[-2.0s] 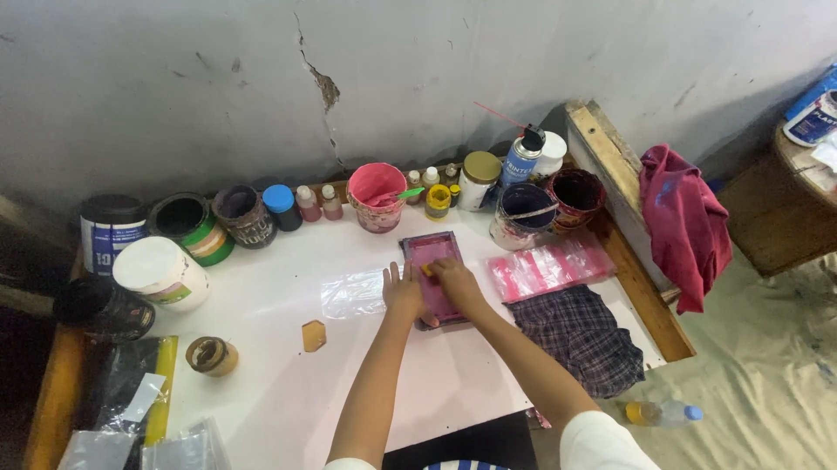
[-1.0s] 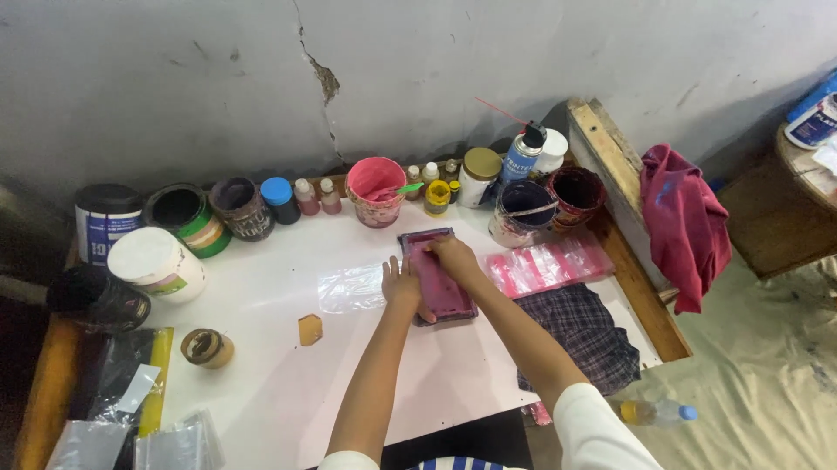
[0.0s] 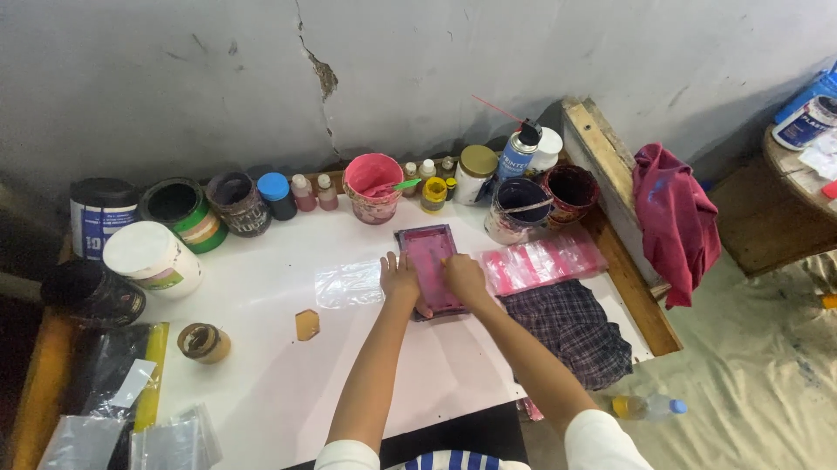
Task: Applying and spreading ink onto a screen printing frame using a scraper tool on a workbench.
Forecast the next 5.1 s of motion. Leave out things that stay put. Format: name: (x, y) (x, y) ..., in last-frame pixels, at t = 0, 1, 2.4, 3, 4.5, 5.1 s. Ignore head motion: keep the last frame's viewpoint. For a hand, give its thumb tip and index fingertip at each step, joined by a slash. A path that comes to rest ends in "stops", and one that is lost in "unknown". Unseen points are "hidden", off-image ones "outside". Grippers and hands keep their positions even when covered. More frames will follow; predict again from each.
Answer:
yellow ink scraper: (445, 262) (420, 244) (430, 252) (439, 302) (424, 254) (433, 282)
left hand: (408, 296)/(409, 257) (409, 288)/(411, 254) (410, 289)/(411, 256) (409, 297)/(412, 258) (410, 292)/(411, 256) (437, 321)/(417, 269)
right hand: (442, 266)/(451, 271) (427, 246)/(423, 245) (438, 253)/(429, 251) (444, 305)/(445, 305) (428, 256)/(422, 252) (444, 285)/(433, 284)

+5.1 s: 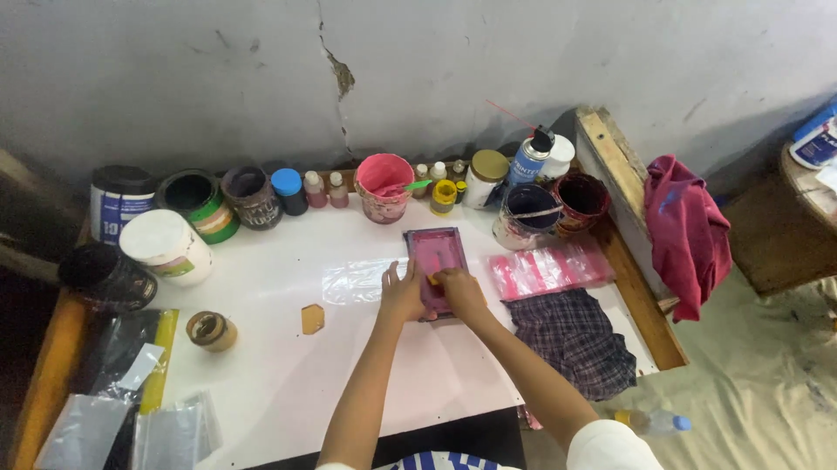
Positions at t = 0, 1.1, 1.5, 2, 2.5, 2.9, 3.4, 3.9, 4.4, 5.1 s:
yellow ink scraper: (434, 279) (440, 252) (445, 287) (453, 264) (445, 257) (437, 256) (430, 257) (438, 302) (437, 249) (449, 299)
left hand: (435, 317)/(418, 265) (460, 318)/(422, 279) (455, 320)/(421, 283) (458, 319)/(421, 281) (456, 319)/(421, 280) (456, 317)/(421, 281) (458, 317)/(421, 280) (453, 322)/(422, 281) (459, 318)/(422, 280) (460, 319)/(421, 280)
right hand: (445, 283)/(434, 281) (444, 253)/(435, 253) (453, 291)/(446, 287) (446, 261)/(458, 273) (440, 256)/(448, 268) (440, 258)/(439, 262) (440, 256)/(429, 254) (453, 310)/(441, 301) (448, 250)/(435, 247) (455, 305)/(448, 299)

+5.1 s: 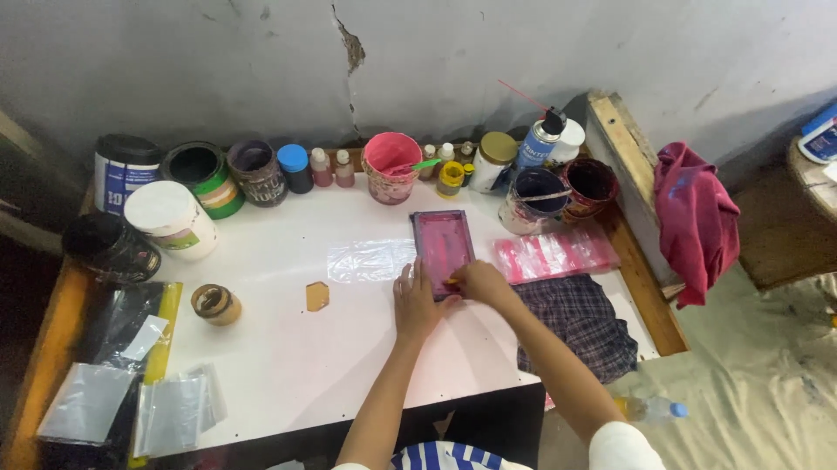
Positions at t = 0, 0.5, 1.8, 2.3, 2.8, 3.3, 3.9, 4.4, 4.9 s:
yellow ink scraper: (451, 281) (438, 246) (436, 252) (434, 226) (436, 240) (451, 274) (484, 296) (491, 293) (491, 293)
left hand: (462, 300)/(424, 260) (461, 298)/(424, 260) (459, 299)/(424, 259) (463, 297)/(426, 258) (463, 300)/(426, 260) (461, 300)/(426, 261) (435, 296)/(404, 256) (415, 283)/(406, 272) (413, 284)/(406, 273)
right hand: (458, 287)/(451, 281) (451, 249)/(441, 243) (437, 256)/(443, 260) (440, 233)/(439, 234) (453, 251)/(441, 248) (456, 283)/(446, 281) (447, 305)/(447, 283) (470, 276)/(477, 273) (473, 272)/(477, 271)

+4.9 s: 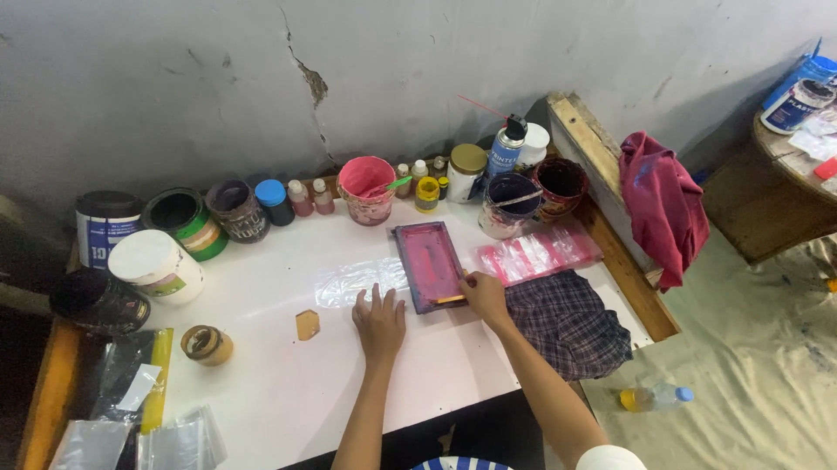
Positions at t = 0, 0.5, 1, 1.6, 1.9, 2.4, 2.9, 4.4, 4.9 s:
small screen printing frame with pink ink: (432, 266) (434, 265) (401, 276) (389, 276) (395, 274) stops
yellow ink scraper: (450, 299) (450, 299) (450, 299) (450, 299) (450, 299) (450, 299) (450, 299) (396, 301) (388, 300)
left hand: (401, 302)/(392, 292) (400, 301)/(392, 292) (378, 313)/(376, 305) (371, 310)/(364, 305) (380, 304)/(372, 297) (381, 301)/(373, 292) (382, 299)/(372, 288) (415, 321)/(372, 279) (415, 321)/(375, 284)
right hand: (459, 283)/(464, 282) (461, 280)/(465, 279) (435, 295)/(437, 292) (442, 280)/(446, 268) (445, 287)/(449, 276) (448, 285)/(451, 276) (449, 285)/(451, 276) (407, 320)/(401, 307) (407, 313)/(402, 309)

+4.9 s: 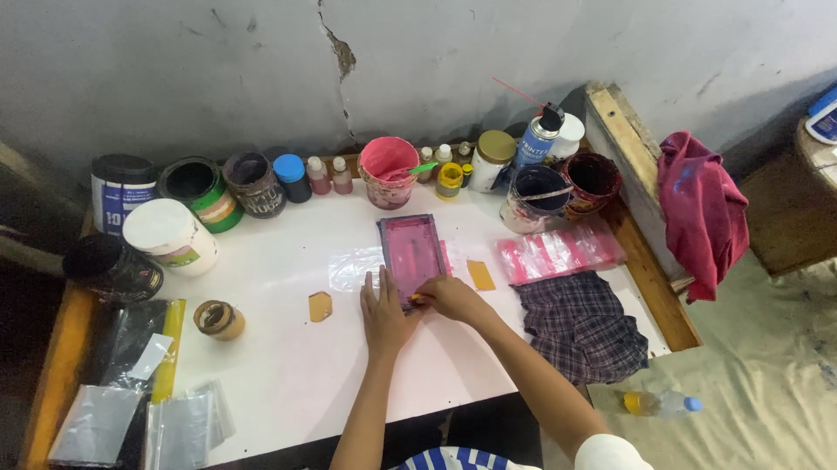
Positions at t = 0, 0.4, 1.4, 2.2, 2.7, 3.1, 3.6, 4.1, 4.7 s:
yellow ink scraper: (418, 299) (419, 295) (408, 269) (408, 253) (410, 280) (405, 262) (403, 252) (410, 256) (415, 255)
right hand: (421, 302)/(416, 297) (418, 294)/(416, 293) (413, 277)/(411, 273) (413, 258)/(406, 256) (420, 282)/(417, 285) (404, 267)/(411, 269) (399, 250)/(412, 258) (422, 261)/(417, 262) (412, 255)/(422, 263)

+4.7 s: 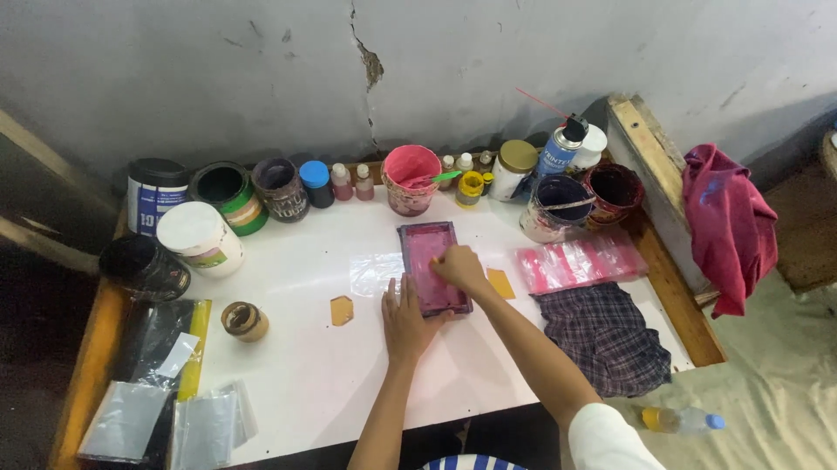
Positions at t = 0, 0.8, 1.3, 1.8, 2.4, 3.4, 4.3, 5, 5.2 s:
yellow ink scraper: (435, 262) (426, 269) (426, 251) (430, 285) (422, 252) (432, 248) (431, 281) (429, 238) (428, 243)
left hand: (455, 315)/(410, 278) (450, 320)/(410, 277) (455, 315)/(410, 277) (450, 319)/(410, 278) (456, 313)/(410, 276) (455, 313)/(410, 277) (447, 315)/(411, 268) (438, 316)/(413, 262) (440, 316)/(413, 263)
right hand: (431, 262)/(439, 270) (419, 271)/(433, 272) (430, 253)/(425, 250) (435, 285)/(429, 286) (430, 254)/(422, 254) (438, 256)/(432, 255) (438, 288)/(431, 282) (438, 248)/(428, 242) (439, 246)/(426, 242)

